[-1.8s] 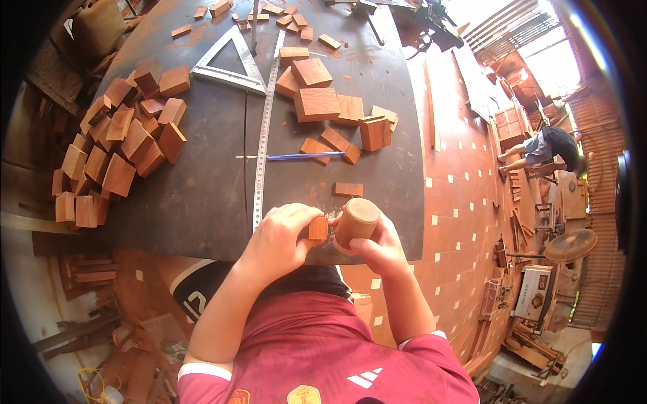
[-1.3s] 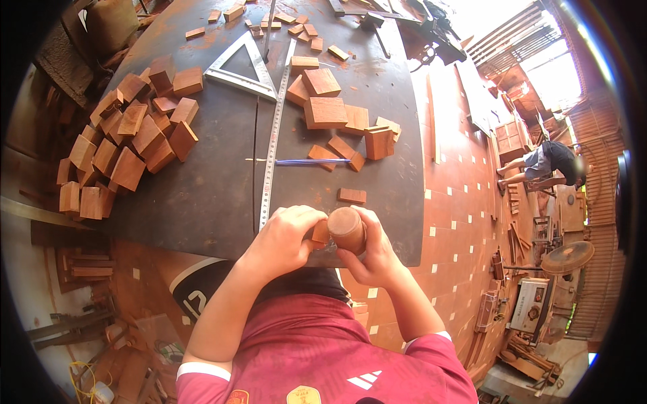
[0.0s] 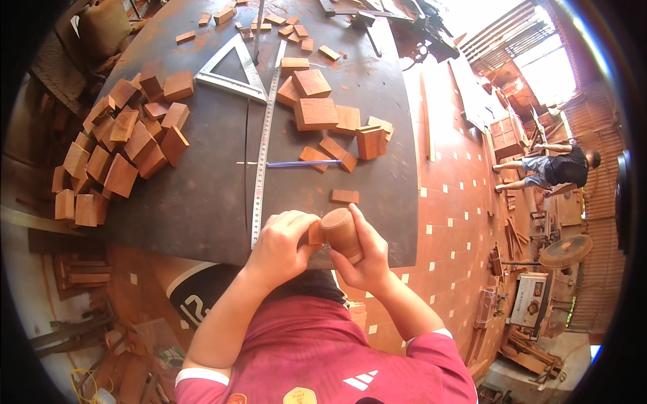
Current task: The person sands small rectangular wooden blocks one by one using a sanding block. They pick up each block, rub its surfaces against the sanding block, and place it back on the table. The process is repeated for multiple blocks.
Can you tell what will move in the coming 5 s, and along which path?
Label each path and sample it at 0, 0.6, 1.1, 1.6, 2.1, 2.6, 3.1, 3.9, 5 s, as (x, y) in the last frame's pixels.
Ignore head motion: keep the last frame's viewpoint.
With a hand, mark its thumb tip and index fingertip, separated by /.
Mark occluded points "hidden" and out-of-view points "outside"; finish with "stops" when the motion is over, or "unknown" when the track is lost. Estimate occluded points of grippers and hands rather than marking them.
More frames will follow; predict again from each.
cylindrical sanding block: (342, 231) (339, 224) (344, 241) (346, 238) (343, 244) (336, 250) (344, 234) (364, 219) (333, 259)
small rectangular wooden block: (315, 233) (314, 227) (318, 230) (317, 227) (318, 226) (321, 225) (316, 233) (317, 235) (302, 241)
left hand: (315, 245)/(317, 221) (313, 236)/(314, 214) (314, 239)/(315, 216) (319, 236)/(315, 216) (321, 236)/(315, 216) (324, 237)/(316, 216) (319, 243)/(319, 218) (313, 247)/(319, 220) (296, 251)/(296, 232)
right hand: (330, 252)/(349, 204) (326, 241)/(356, 194) (329, 253)/(358, 210) (334, 251)/(356, 215) (332, 255)/(353, 222) (329, 261)/(348, 228) (337, 253)/(349, 207) (356, 234)/(371, 198) (326, 271)/(336, 235)

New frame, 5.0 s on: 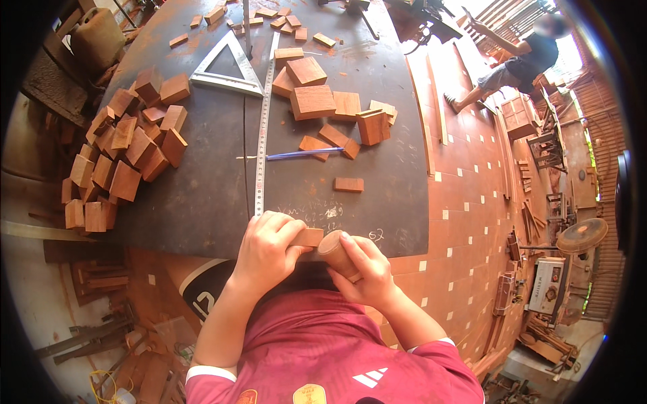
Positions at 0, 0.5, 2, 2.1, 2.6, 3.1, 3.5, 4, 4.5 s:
cylindrical sanding block: (339, 255) (336, 233) (329, 233) (330, 248) (329, 241) (327, 234) stops
small rectangular wooden block: (307, 237) (307, 234) (303, 232) (306, 233) (303, 229) (299, 215) (298, 218) stops
left hand: (302, 247)/(301, 228) (303, 245)/(302, 227) (303, 241)/(300, 225) (303, 241)/(300, 226) (302, 237)/(298, 221) (299, 226)/(292, 211) (300, 228)/(292, 214) stops
right hand: (333, 267)/(340, 230) (325, 249)/(344, 205) (317, 247)/(342, 205) (319, 257)/(342, 218) (319, 252)/(343, 211) (315, 247)/(339, 205) stops

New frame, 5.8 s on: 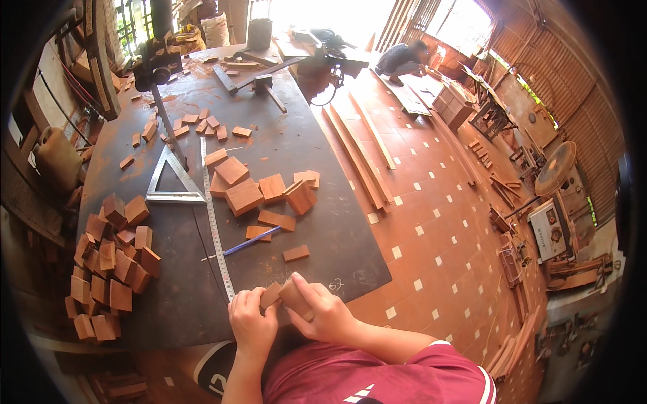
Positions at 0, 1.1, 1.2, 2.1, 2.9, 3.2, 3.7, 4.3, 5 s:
cylindrical sanding block: (296, 298) (289, 287) (289, 287) (313, 278) (311, 285) (312, 285) (311, 285) (308, 280) (301, 284)
small rectangular wooden block: (270, 295) (265, 289) (265, 288) (276, 297) (237, 279) (241, 284) (239, 284) (226, 278) (272, 286)
left hand: (274, 301)/(263, 293) (272, 294)/(261, 288) (272, 294)/(261, 288) (288, 310)/(269, 277) (252, 290)/(226, 268) (252, 296)/(231, 272) (254, 297)/(231, 271) (249, 285)/(216, 264) (294, 298)/(258, 259)
right hand: (291, 310)/(295, 271) (284, 303)/(289, 261) (285, 302)/(290, 261) (311, 291)/(317, 259) (306, 294)/(316, 270) (307, 295)/(317, 271) (306, 295)/(316, 272) (305, 292)/(313, 263) (290, 302)/(292, 272)

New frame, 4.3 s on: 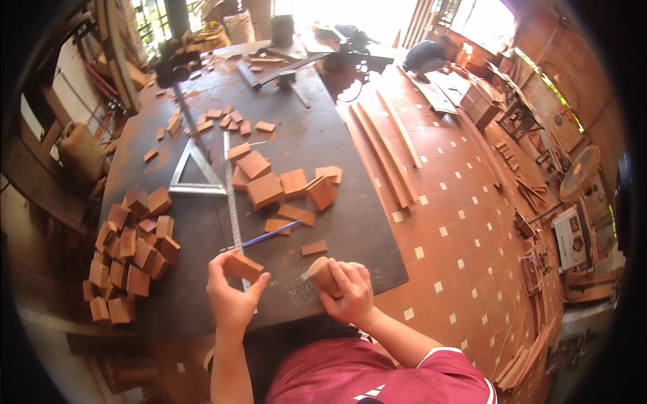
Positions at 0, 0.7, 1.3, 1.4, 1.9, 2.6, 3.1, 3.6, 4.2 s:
cylindrical sanding block: (326, 276) (317, 278) (307, 293) (311, 296) (308, 298) (276, 285) (276, 285) (282, 281) (322, 276)
small rectangular wooden block: (244, 268) (288, 278) (304, 255) (309, 241) (306, 178) (306, 154) stops
wide flat wooden block: (144, 255) (144, 255) (144, 255) (144, 255) (144, 255) (144, 255) (144, 255) (137, 247) (131, 239)
left hand: (267, 276)/(235, 254) (309, 292)/(276, 251) (321, 297)/(285, 255) (327, 300)/(290, 257) (321, 301)/(299, 271) (287, 302)/(250, 269) (148, 266)/(123, 255) (176, 245)/(156, 222) (136, 242)/(121, 227)
right hand: (322, 287)/(331, 259) (305, 296)/(309, 266) (309, 268)/(314, 257) (314, 255)/(319, 246) (308, 185)/(321, 188) (300, 174)/(311, 150) (296, 303)/(286, 274) (292, 300)/(287, 271) (320, 294)/(324, 259)

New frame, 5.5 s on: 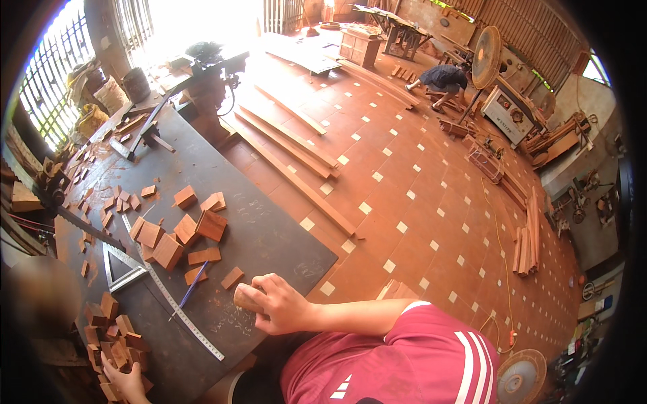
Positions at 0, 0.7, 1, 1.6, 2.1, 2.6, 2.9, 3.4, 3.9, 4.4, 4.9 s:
cylindrical sanding block: (250, 298) (247, 304) (250, 300) (251, 301) (241, 298) (240, 310) (240, 311) (238, 310) (228, 304) (233, 305) (240, 316)
wide flat wooden block: (120, 356) (195, 348) (217, 335) (226, 330) (230, 323) stops
left hand: (131, 367)/(99, 349) (202, 359)/(163, 339) (237, 345)/(198, 326) (244, 340)/(211, 323) (247, 330)/(216, 320) (249, 328)/(220, 319) stops
right hand: (259, 312)/(240, 284) (259, 318)/(241, 291) (260, 315)/(241, 289) (259, 312)/(243, 286) (250, 308)/(235, 275) (251, 321)/(232, 284) (252, 320)/(234, 286) (249, 319)/(231, 286) (240, 320)/(224, 284) (243, 317)/(230, 282) (250, 325)/(232, 291)

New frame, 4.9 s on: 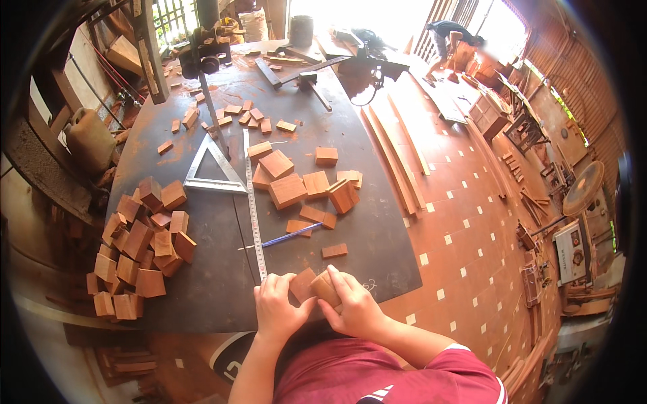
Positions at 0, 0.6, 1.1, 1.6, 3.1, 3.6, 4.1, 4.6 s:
cylindrical sanding block: (326, 288) (326, 271) (332, 277) (335, 279) (335, 272) (338, 277) stops
left hand: (312, 298)/(294, 277) (314, 298)/(295, 277) (314, 299)/(295, 278) (316, 298)/(297, 277) (313, 304)/(293, 278) (322, 313)/(295, 271) (320, 311)/(311, 266) (325, 302)/(315, 262)
right hand: (320, 299)/(330, 262) (322, 284)/(332, 249) (325, 289)/(337, 255) (327, 290)/(338, 253) (328, 287)/(339, 249) (332, 292)/(342, 256) stops

